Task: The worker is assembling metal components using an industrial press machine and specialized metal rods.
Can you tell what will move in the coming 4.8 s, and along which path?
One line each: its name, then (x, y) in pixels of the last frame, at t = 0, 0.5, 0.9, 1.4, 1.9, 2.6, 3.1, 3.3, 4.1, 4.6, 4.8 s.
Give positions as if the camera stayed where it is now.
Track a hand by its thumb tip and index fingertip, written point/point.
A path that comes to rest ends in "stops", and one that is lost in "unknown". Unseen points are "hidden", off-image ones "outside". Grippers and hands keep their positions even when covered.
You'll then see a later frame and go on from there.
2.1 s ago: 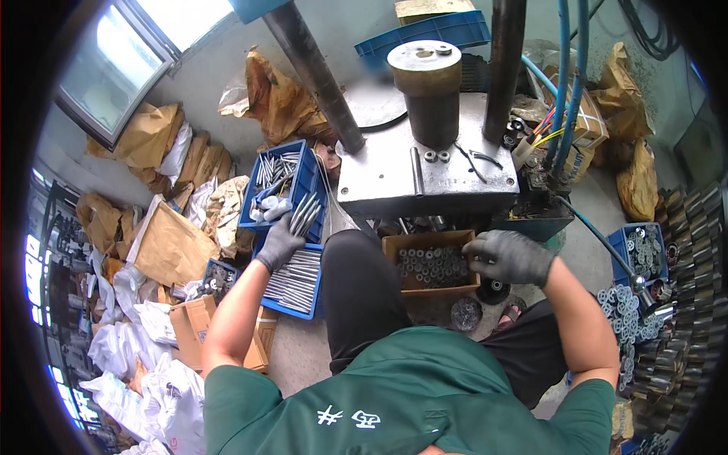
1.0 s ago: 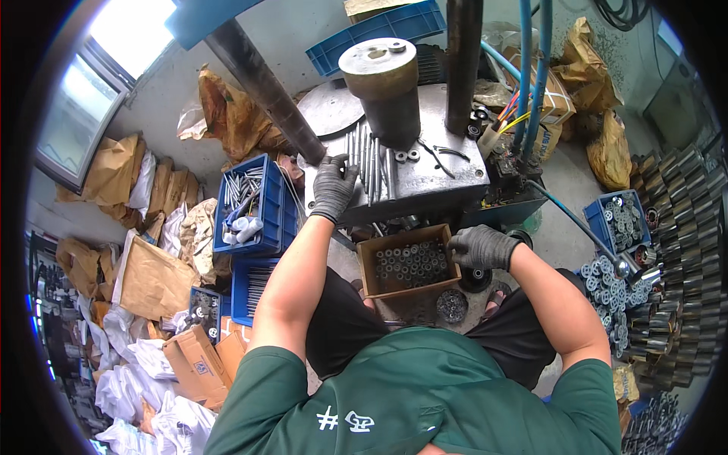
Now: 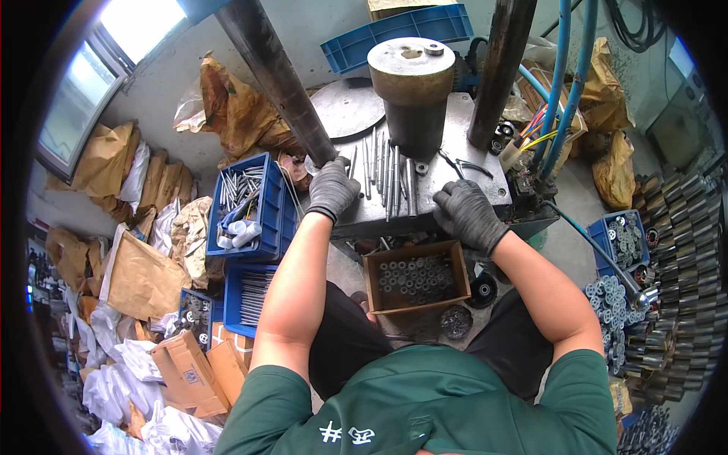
steel shaft rod: (353, 166) (418, 166) (482, 209) (480, 210) (480, 214) (494, 174) (546, 250) (601, 302) hidden hidden hidden
small ball bearing: (447, 176) (479, 185) (500, 177) (494, 184) (494, 190) hidden hidden hidden hidden hidden hidden
left hand: (353, 180)/(344, 162) (428, 185)/(435, 183) (475, 234)/(483, 226) (473, 237)/(477, 222) (469, 240)/(478, 221) (382, 158)/(377, 146) (361, 162)/(351, 150) (361, 163)/(350, 152) (352, 164)/(346, 156) (347, 166)/(340, 159) (356, 164)/(349, 158)
right hand: (442, 213)/(442, 203) (475, 196)/(471, 182) (500, 189)/(497, 164) (501, 181)/(488, 176) (501, 187)/(485, 180) (500, 174)/(499, 165) (548, 260)/(546, 251) (599, 305)/(601, 304) (601, 306)/(601, 307) (596, 309)/(601, 310) (600, 312)/(605, 313)

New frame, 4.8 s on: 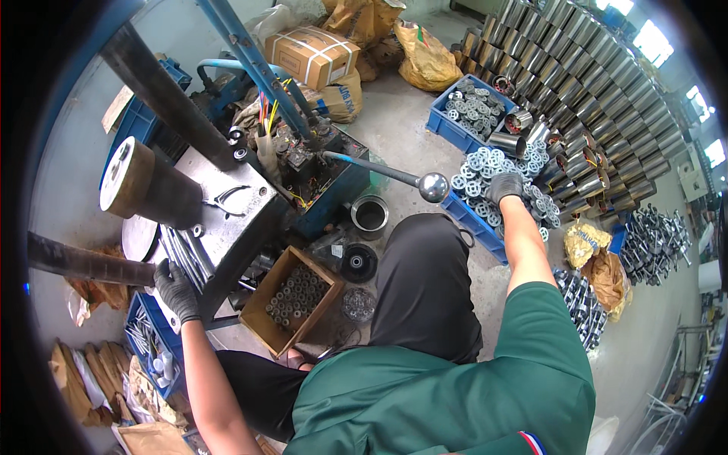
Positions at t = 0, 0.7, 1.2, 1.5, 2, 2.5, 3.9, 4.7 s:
steel shaft rod: hidden hidden hidden hidden hidden (303, 277) (256, 289) (261, 289)
small ball bearing: hidden hidden hidden hidden hidden (296, 263) hidden (258, 288)
slotted metal rotor disc: hidden hidden (309, 256) (297, 272) (303, 260) (298, 228) (249, 251) (255, 199)
slotted metal rotor disc: hidden hidden (233, 285) (230, 295) (228, 316) (222, 304) (221, 296) (221, 296)
slotted metal rotor disc: hidden hidden (256, 307) (252, 317) (246, 332) (240, 291) (234, 279) (234, 279)
left hand: (170, 264)/(166, 261) (173, 263)/(168, 259) (247, 266)/(262, 251) (256, 264)/(269, 263) (248, 277)/(270, 282) (234, 295)/(236, 284) (273, 283)/(275, 273) (280, 293)/(282, 289)
right hand: (492, 190)/(498, 186) (468, 201)/(476, 188) (285, 273)/(299, 262) (278, 309)/(279, 281) (288, 267)/(278, 283) (279, 226)/(265, 232) (237, 292)/(224, 254) (233, 235)/(229, 197)

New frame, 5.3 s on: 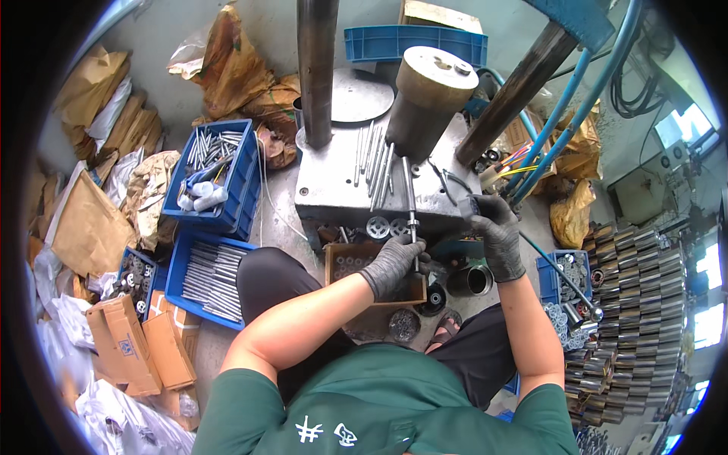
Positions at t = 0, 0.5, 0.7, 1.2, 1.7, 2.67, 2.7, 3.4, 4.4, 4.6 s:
steel shaft rod: (413, 231) (428, 233) (428, 235) (431, 237) (429, 236) (431, 236) (431, 236) (419, 238) (403, 27) (408, 27)
small ball bearing: (413, 223) (426, 219) (425, 221) (428, 221) (426, 222) (427, 221) (427, 222) (416, 223) (390, 13) (395, 12)
small dark-ringed bearing: (462, 69) (477, 102) (482, 114) (492, 141) (466, 174) stops
slotted metal rotor disc: (469, 207) (446, 68) (438, 70) (442, 69) (442, 69) (447, 68) stops
steel pressing sleeve tube: (408, 185) (416, 186) (413, 186) (418, 186) (414, 186) (414, 185) (415, 185) (407, 184) outside outside
blue press lever with ball knob: (561, 271) (561, 271) (561, 271) (561, 271) (561, 271) hidden hidden (563, 264) (605, 238) (612, 239)
left hand: (424, 243)/(426, 245) (435, 233)/(436, 232) (434, 233)/(435, 234) (436, 238)/(436, 232) (434, 238)/(434, 232) (438, 242)/(436, 234) (438, 243)/(435, 234) (424, 246)/(423, 223) (407, 18)/(397, 7) (411, 20)/(401, 8)
right hand: (474, 218)/(476, 202) (437, 64)/(451, 62) (437, 60)/(448, 58) (480, 145)/(483, 136) (477, 163)/(473, 150) (440, 62)/(455, 61) (437, 65)/(453, 62) (588, 280)/(591, 274) (623, 179)/(640, 174) (630, 182)/(638, 175)

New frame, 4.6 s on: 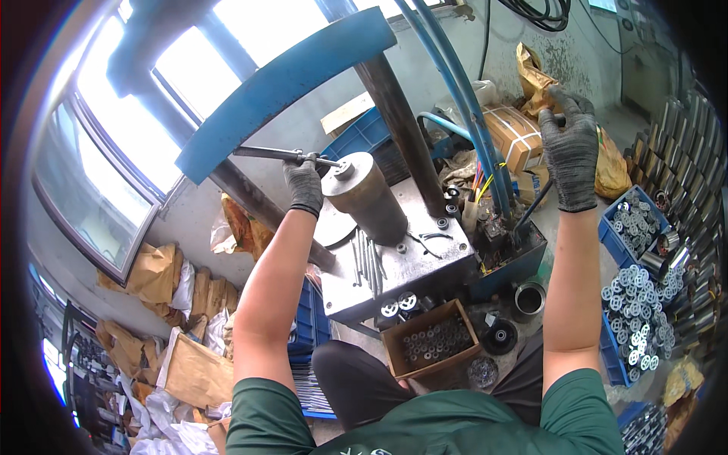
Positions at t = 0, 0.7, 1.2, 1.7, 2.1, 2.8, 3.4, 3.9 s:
steel shaft rod: (315, 159) (323, 157) (330, 149) (340, 150) stops
small ball bearing: (299, 157) (308, 149) (322, 139) (333, 141) (330, 141) (333, 139) hidden hidden
steel pressing sleeve tube: (265, 152) (275, 133) (298, 109) (311, 108) (309, 107) (314, 107) (322, 114) (323, 119)
blue press lever with ball knob: (539, 199) (539, 201) (541, 202) (549, 215) (557, 253) (559, 273) stops
left hand: (312, 153)/(301, 151) (321, 149)/(308, 142) (331, 142)/(323, 134) (343, 140)/(335, 133) (339, 141)/(340, 138) stops
right hand: (547, 107)/(549, 90) (533, 107)/(539, 112) (543, 123)/(538, 98) (553, 153)/(552, 145) (579, 297)/(577, 291) (567, 329)/(576, 324) (567, 325)/(577, 324) (565, 318)/(574, 316)

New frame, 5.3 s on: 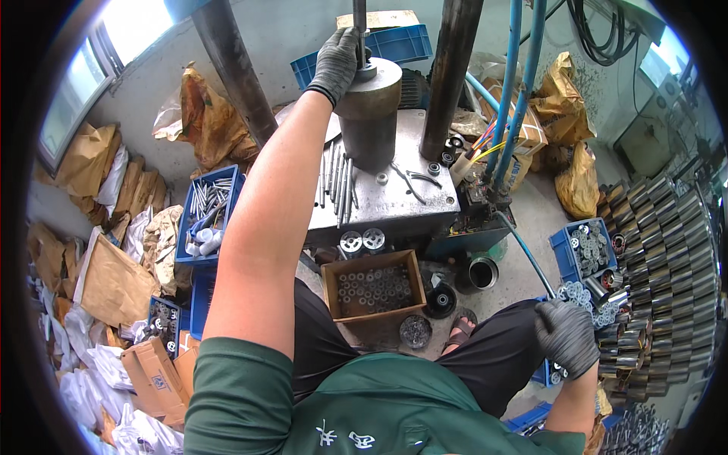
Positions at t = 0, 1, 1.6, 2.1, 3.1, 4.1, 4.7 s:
steel shaft rod: (362, 58) (365, 58) (360, 57) (362, 57) hidden (390, 264) (291, 175)
slotted metal rotor disc: (365, 72) (365, 72) (365, 72) (365, 71) (376, 241) (397, 253) (300, 175)
steel pressing sleeve tube: (359, 16) (362, 19) (359, 21) (359, 19) (380, 125) (369, 192) (369, 192)
blue press lever with ball knob: (530, 257) (534, 256) (532, 254) (536, 242) (553, 185) (550, 246) (550, 246)
left hand: (354, 28)/(363, 33) (356, 37)/(365, 39) (353, 39)/(361, 40) (358, 39)/(368, 38) (389, 164)/(401, 157) (396, 258)/(403, 259) (268, 176)/(273, 177)
right hand: (542, 320)/(544, 311) (548, 325)/(544, 311) (551, 318)/(545, 305) (566, 282)/(563, 269) (581, 119)/(581, 115) (457, 277)/(453, 267) (448, 280)/(443, 271)

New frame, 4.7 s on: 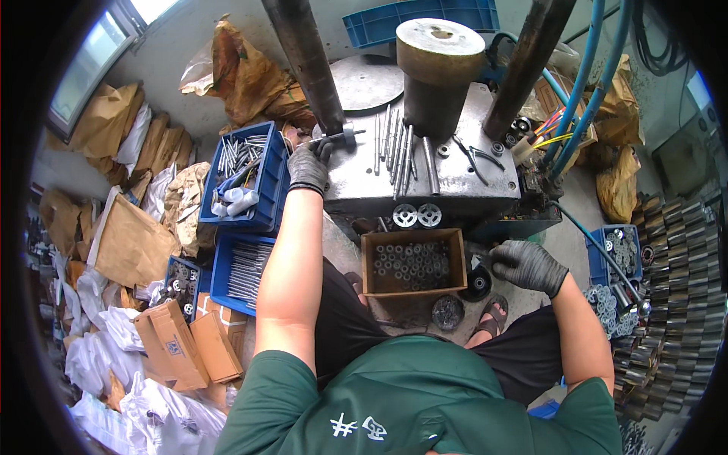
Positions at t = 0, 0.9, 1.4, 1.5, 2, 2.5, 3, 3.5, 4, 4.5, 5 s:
small ball bearing: (442, 151) (442, 151) (444, 152) (439, 155) (454, 162) (470, 170) (486, 178) (506, 177) (507, 186) (512, 179) hidden
steel shaft rod: (377, 144) (377, 144) (377, 144) (377, 144) (379, 138) (363, 144) (461, 174) (492, 207) (493, 211) (494, 200) (522, 166)
left hand: (311, 136)/(316, 137) (301, 131)/(307, 140) (296, 128)/(307, 138) (288, 136)/(298, 141) (376, 174)/(365, 162) (358, 139)/(367, 141) (465, 203)/(469, 188) (481, 240)/(482, 226) (480, 239)/(484, 222) (474, 227)/(478, 209) (452, 211)/(457, 204)
right hand: (499, 269)/(495, 260) (484, 254)/(481, 243) (453, 184)/(443, 164) (446, 178)/(437, 160) (462, 195)/(463, 187) (473, 198)/(468, 187) (496, 174)/(491, 163) (518, 180)/(509, 165) (512, 177)/(497, 174) (518, 178)/(501, 171) (517, 158)/(510, 157)

